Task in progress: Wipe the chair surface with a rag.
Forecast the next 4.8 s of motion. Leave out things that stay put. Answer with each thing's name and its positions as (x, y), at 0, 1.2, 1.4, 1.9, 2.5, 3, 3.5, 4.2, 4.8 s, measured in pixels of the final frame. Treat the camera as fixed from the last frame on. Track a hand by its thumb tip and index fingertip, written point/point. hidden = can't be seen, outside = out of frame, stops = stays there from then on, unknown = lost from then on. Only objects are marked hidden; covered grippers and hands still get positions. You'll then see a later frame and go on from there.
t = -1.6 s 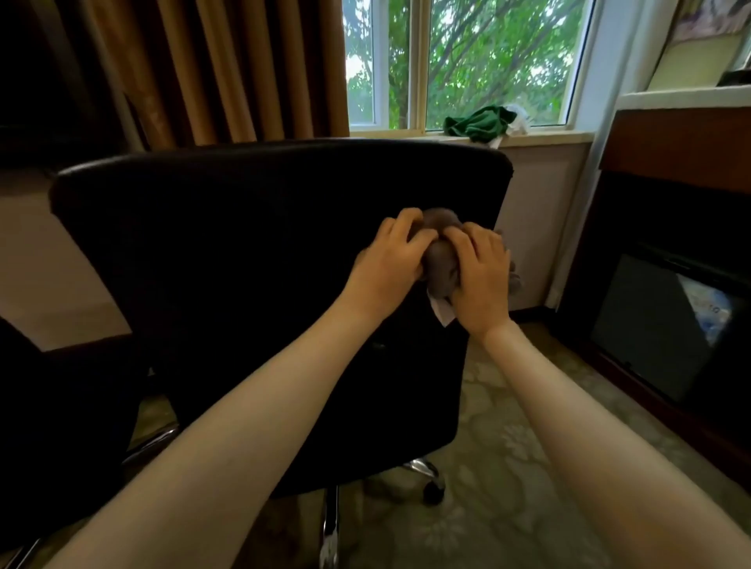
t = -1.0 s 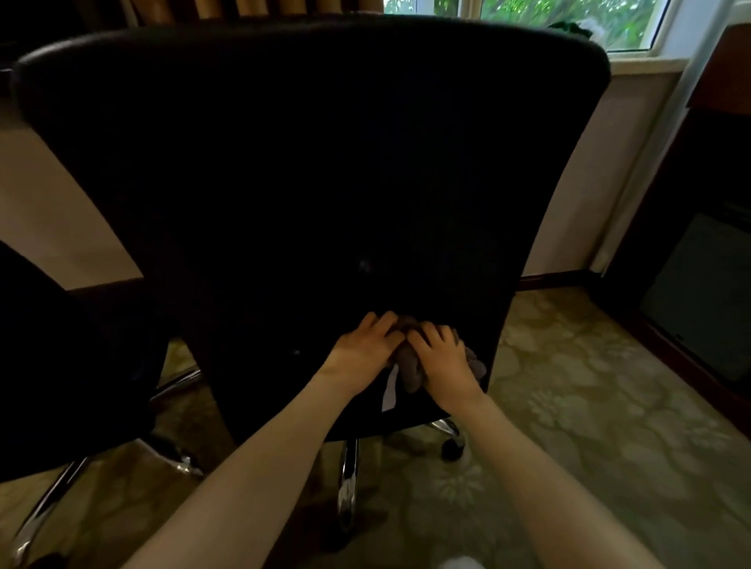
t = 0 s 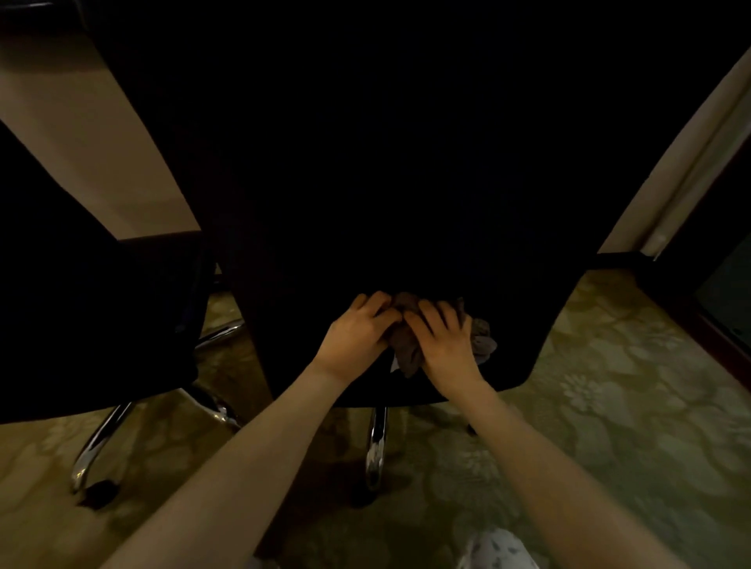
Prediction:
gray rag: (422, 333) (348, 367) (334, 362) (305, 334) (426, 326) (461, 388) (576, 294) (504, 382) (555, 317)
left hand: (391, 331)/(395, 323) (306, 371)/(314, 351) (289, 378)/(298, 358) (253, 342)/(259, 327) (384, 330)/(386, 318) (416, 368)/(415, 367) (539, 314)/(549, 272) (478, 369)/(494, 338) (522, 339)/(542, 316)
right hand: (415, 336)/(409, 308) (355, 384)/(330, 361) (331, 374)/(304, 343) (294, 351)/(272, 326) (413, 329)/(405, 303) (451, 400)/(442, 371) (564, 291)/(579, 266) (495, 381)/(491, 344) (539, 320)/(555, 295)

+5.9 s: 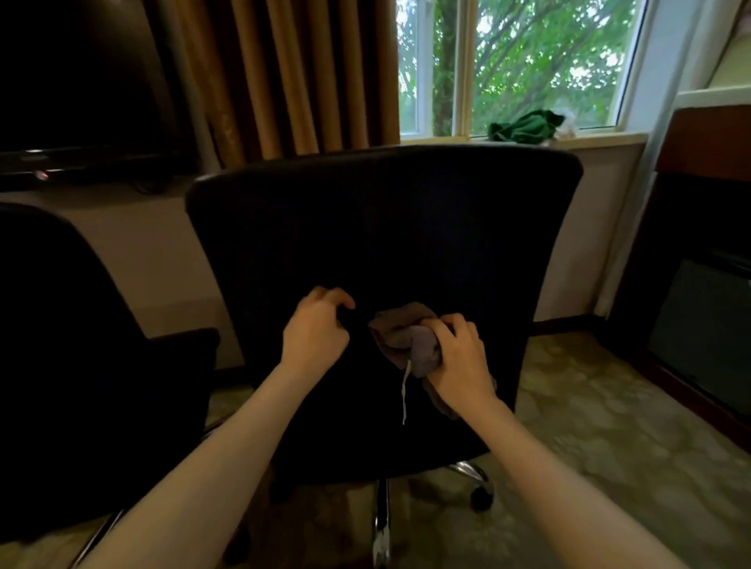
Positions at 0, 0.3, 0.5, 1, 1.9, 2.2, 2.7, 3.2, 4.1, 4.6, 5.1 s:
gray rag: (420, 348) (343, 309) (320, 282) (359, 277) (508, 288) (540, 283) (506, 254) (527, 240) (480, 171) (454, 213) (442, 190)
black leather office chair: (381, 328) (381, 328) (401, 334) (404, 332) (422, 370) (426, 369) (445, 352) (457, 335) (445, 281) stops
left hand: (336, 319)/(353, 300) (244, 284)/(218, 284) (241, 241)/(193, 218) (247, 269)/(223, 213) (428, 285)/(439, 224) (487, 280)/(486, 236) (453, 269)/(455, 251) (437, 268)/(440, 247) (423, 178)/(427, 164) (382, 178)/(392, 168) (380, 196)/(388, 186)
right hand: (424, 356)/(423, 326) (346, 334)/(340, 295) (322, 295)/(322, 261) (362, 277)/(369, 251) (505, 296)/(522, 267) (538, 291)/(551, 267) (505, 257)/(503, 234) (526, 245)/(527, 226) (476, 180)/(480, 162) (452, 223)/(452, 203) (438, 195)/(441, 177)

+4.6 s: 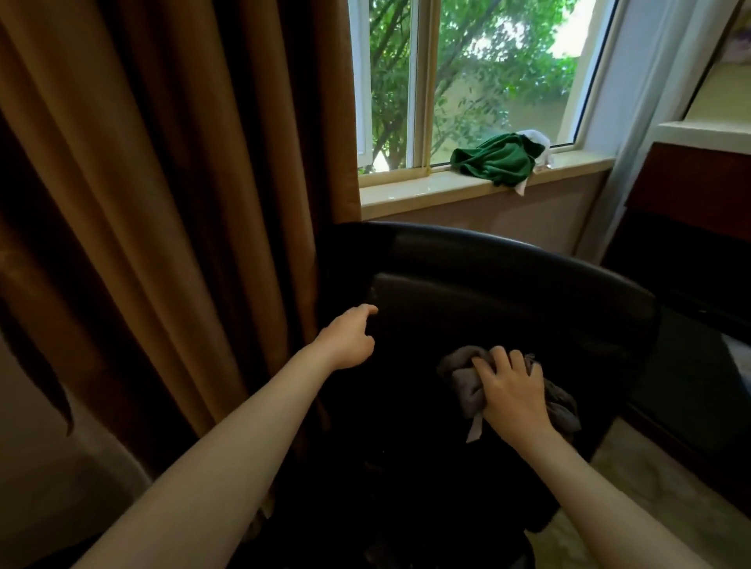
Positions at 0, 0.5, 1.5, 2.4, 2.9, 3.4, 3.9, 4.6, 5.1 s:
gray rag: (493, 387) (463, 338) (382, 279) (383, 358) (366, 330) (373, 375) (386, 354) (458, 373) (443, 278)
left hand: (367, 336)/(375, 302) (358, 348)/(362, 314) (334, 246)/(353, 215) (331, 319)/(332, 297) (328, 321)/(329, 306) (331, 369)/(327, 357) (344, 364)/(337, 333) (449, 402)/(425, 361) (417, 297)/(406, 265)
right hand: (491, 404)/(488, 371) (457, 344)/(460, 315) (366, 282)/(366, 261) (360, 357)/(354, 337) (351, 325)/(344, 313) (357, 371)/(349, 359) (365, 354)/(354, 346) (468, 415)/(443, 381) (439, 292)/(420, 266)

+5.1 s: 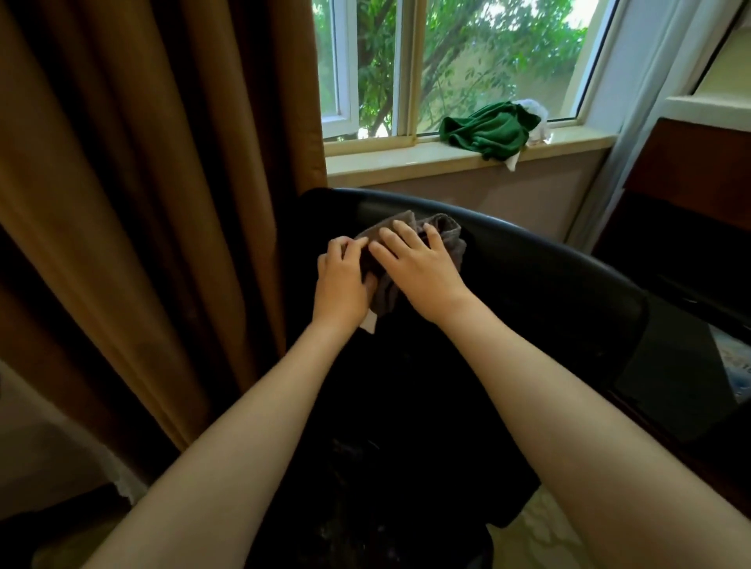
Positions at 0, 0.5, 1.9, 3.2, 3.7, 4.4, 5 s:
gray rag: (401, 252) (437, 294) (497, 337) (469, 444) (462, 423) (415, 389) (450, 400)
left hand: (372, 271)/(363, 237) (441, 337)/(405, 293) (474, 364)/(451, 315) (455, 462)/(449, 424) (427, 424)/(431, 392) (400, 417)/(402, 387) (416, 407)/(426, 378)
right hand: (395, 267)/(377, 238) (449, 328)/(428, 301) (504, 365)/(468, 334) (463, 460)/(457, 447) (448, 439)/(442, 413) (417, 413)/(418, 406) (444, 423)/(435, 393)

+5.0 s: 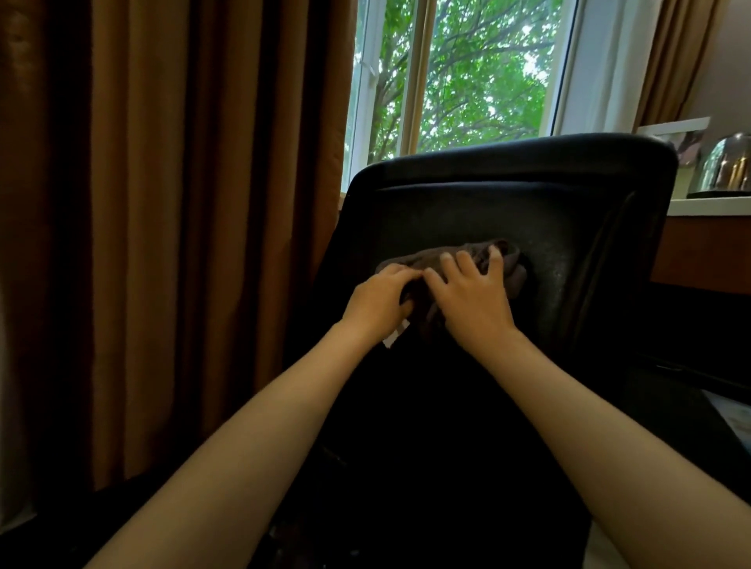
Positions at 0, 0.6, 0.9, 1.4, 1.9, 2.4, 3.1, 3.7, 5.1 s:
gray rag: (448, 278) (392, 410) (377, 309) (362, 264) (350, 387) (395, 475) (381, 471) (345, 483) (362, 465)
left hand: (412, 297)/(424, 268) (372, 405)/(385, 387) (341, 345)/(337, 315) (331, 297)/(325, 262) (304, 371)/(310, 342) (296, 426)/(314, 398) (314, 484)/(324, 458) (316, 497)/(330, 456) (283, 515)/(293, 491)
right hand: (443, 294)/(434, 265) (414, 479)/(408, 446) (374, 312)/(378, 312) (360, 274)/(352, 256) (342, 399)/(336, 385) (414, 519)/(400, 472) (407, 477)/(376, 448) (357, 497)/(354, 457) (372, 470)/(366, 439)

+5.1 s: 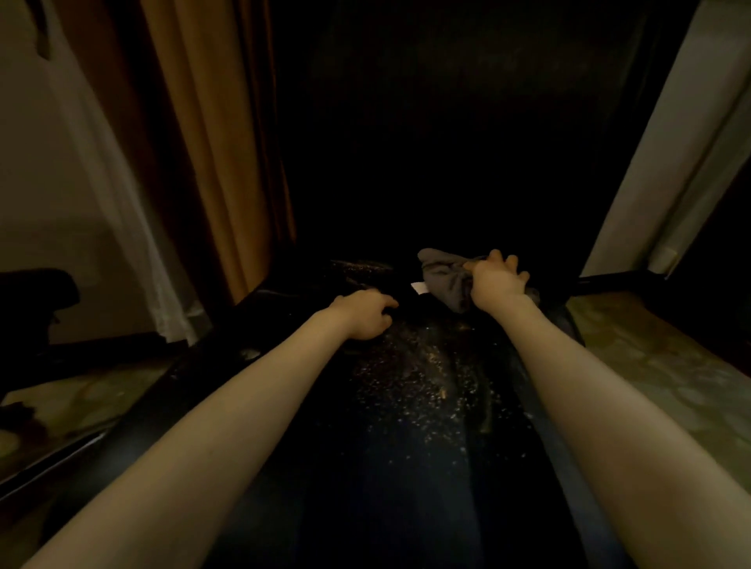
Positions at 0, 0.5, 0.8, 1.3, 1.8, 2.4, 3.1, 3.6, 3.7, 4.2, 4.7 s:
gray rag: (464, 279) (449, 301) (435, 302) (488, 312) (381, 323) (391, 324) (234, 406) (384, 334) (383, 337) (251, 389) (181, 467)
left hand: (389, 313)/(395, 297) (359, 314)/(368, 302) (367, 327)/(365, 320) (398, 323)/(401, 311) (301, 309)/(324, 298) (237, 346)/(193, 351) (156, 452)/(165, 457) (158, 428)/(173, 428) (160, 433)/(181, 432) (100, 535)/(143, 484) (102, 546)/(127, 525)
right hand: (474, 283)/(467, 256) (449, 314)/(451, 285) (426, 310)/(427, 275) (490, 331)/(491, 304) (363, 342)/(373, 301) (368, 339)/(368, 298) (182, 441)/(176, 388) (361, 351)/(353, 313) (355, 349)/(349, 312) (210, 416)/(208, 373) (141, 502)/(118, 445)

